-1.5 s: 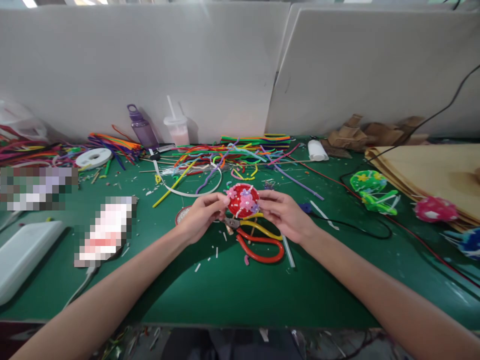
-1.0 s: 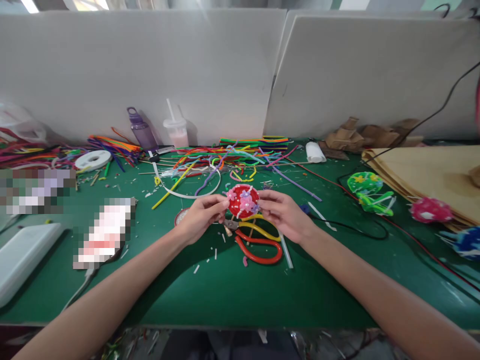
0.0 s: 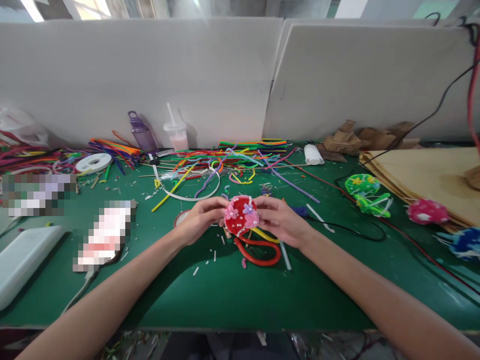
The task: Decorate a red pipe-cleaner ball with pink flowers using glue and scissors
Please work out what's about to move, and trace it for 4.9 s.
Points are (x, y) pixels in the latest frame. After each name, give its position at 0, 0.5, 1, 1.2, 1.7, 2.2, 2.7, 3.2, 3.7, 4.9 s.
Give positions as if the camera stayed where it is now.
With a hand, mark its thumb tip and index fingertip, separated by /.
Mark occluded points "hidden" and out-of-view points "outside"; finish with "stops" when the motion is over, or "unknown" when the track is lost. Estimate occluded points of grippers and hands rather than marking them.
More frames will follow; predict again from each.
red pipe-cleaner ball with pink flowers: (241, 215) (242, 207) (240, 200) (237, 196) (230, 193) (219, 193) (208, 198) (211, 195) (213, 205) (217, 193)
left hand: (229, 213)/(231, 210) (230, 211)/(229, 214) (227, 204)/(224, 211) (225, 200)/(221, 207) (220, 196)/(220, 202) (214, 198)/(213, 199) (208, 195)/(214, 188) (207, 196)/(213, 189) (211, 198)/(222, 187) (212, 195)/(215, 198)
right hand: (253, 213)/(251, 208) (252, 208)/(252, 204) (249, 211)/(246, 205) (249, 212)/(244, 207) (250, 211)/(250, 214) (249, 210)/(250, 213) (249, 211)/(249, 213) (251, 203)/(260, 216) stops

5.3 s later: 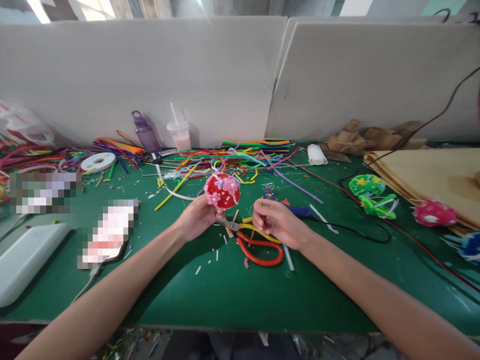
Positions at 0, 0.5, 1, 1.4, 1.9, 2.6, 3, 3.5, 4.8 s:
red pipe-cleaner ball with pink flowers: (223, 191) (224, 191) (226, 192) (225, 192) (228, 193) (221, 189) (215, 191) (217, 180) (245, 200)
left hand: (217, 196)/(214, 206) (221, 199)/(219, 206) (223, 201)/(220, 206) (223, 203)/(220, 205) (224, 202)/(221, 205) (213, 189)/(212, 196) (211, 189)/(209, 196) (213, 188)/(213, 189) (225, 196)/(231, 197)

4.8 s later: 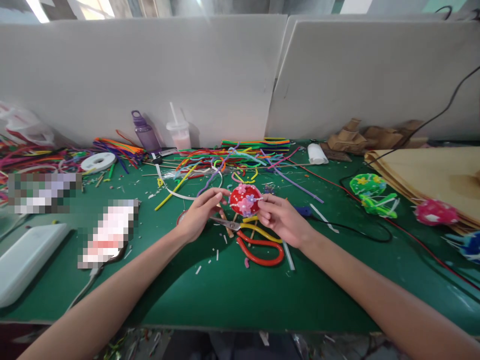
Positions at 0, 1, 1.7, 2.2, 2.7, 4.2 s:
red pipe-cleaner ball with pink flowers: (245, 200) (243, 205) (244, 206) (243, 213) (245, 207) (248, 203)
left hand: (224, 196)/(231, 197) (233, 208)/(233, 210) (233, 208)/(234, 202) (233, 208)/(236, 210) (226, 199)/(234, 198) (231, 207)/(232, 209)
right hand: (256, 204)/(262, 207) (254, 206)/(259, 211) (254, 208)/(258, 213) (253, 213)/(259, 217) (257, 208)/(263, 210) (260, 203)/(270, 210)

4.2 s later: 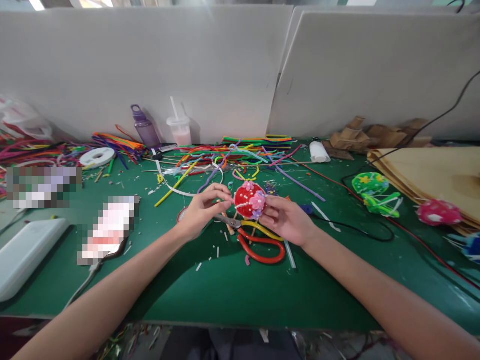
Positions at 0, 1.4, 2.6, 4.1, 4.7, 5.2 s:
right hand: (262, 200)/(272, 207) (257, 203)/(262, 208) (254, 203)/(259, 208) (251, 202)/(255, 209) stops

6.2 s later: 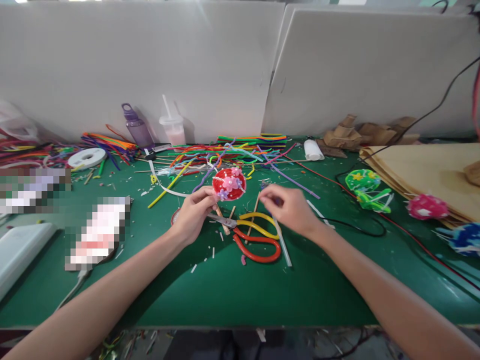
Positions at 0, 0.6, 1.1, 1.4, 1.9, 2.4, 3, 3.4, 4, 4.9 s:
red pipe-cleaner ball with pink flowers: (229, 184) (229, 184) (228, 184) (228, 184) (229, 184) (228, 184) (229, 184) (229, 185) (217, 180) (215, 185)
left hand: (220, 198)/(217, 201) (220, 198)/(217, 201) (219, 198)/(216, 200) (220, 197)/(217, 200) (219, 197)/(217, 200) (219, 197)/(216, 200) (219, 197)/(217, 201) (219, 198)/(218, 200) (210, 189)/(210, 190) (220, 195)/(219, 197)
right hand: (262, 200)/(261, 202) (284, 192)/(272, 189) (285, 192)/(272, 185) (283, 191)/(268, 189) (283, 193)/(272, 193) (289, 189)/(277, 191) (296, 187)/(284, 181) (278, 187)/(275, 191) (255, 206)/(252, 209) (256, 184)/(253, 185)

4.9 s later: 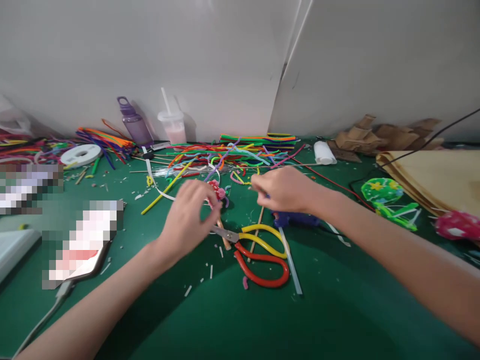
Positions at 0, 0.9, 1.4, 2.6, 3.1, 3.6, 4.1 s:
left hand: (222, 207)/(220, 209) (328, 300)/(299, 242) (320, 273)/(289, 240) stops
right hand: (263, 193)/(260, 194) (287, 199)/(285, 202) (286, 200)/(283, 203) (283, 196)/(280, 202) (288, 198)/(286, 203) (289, 197)/(290, 203) (294, 195)/(295, 202)

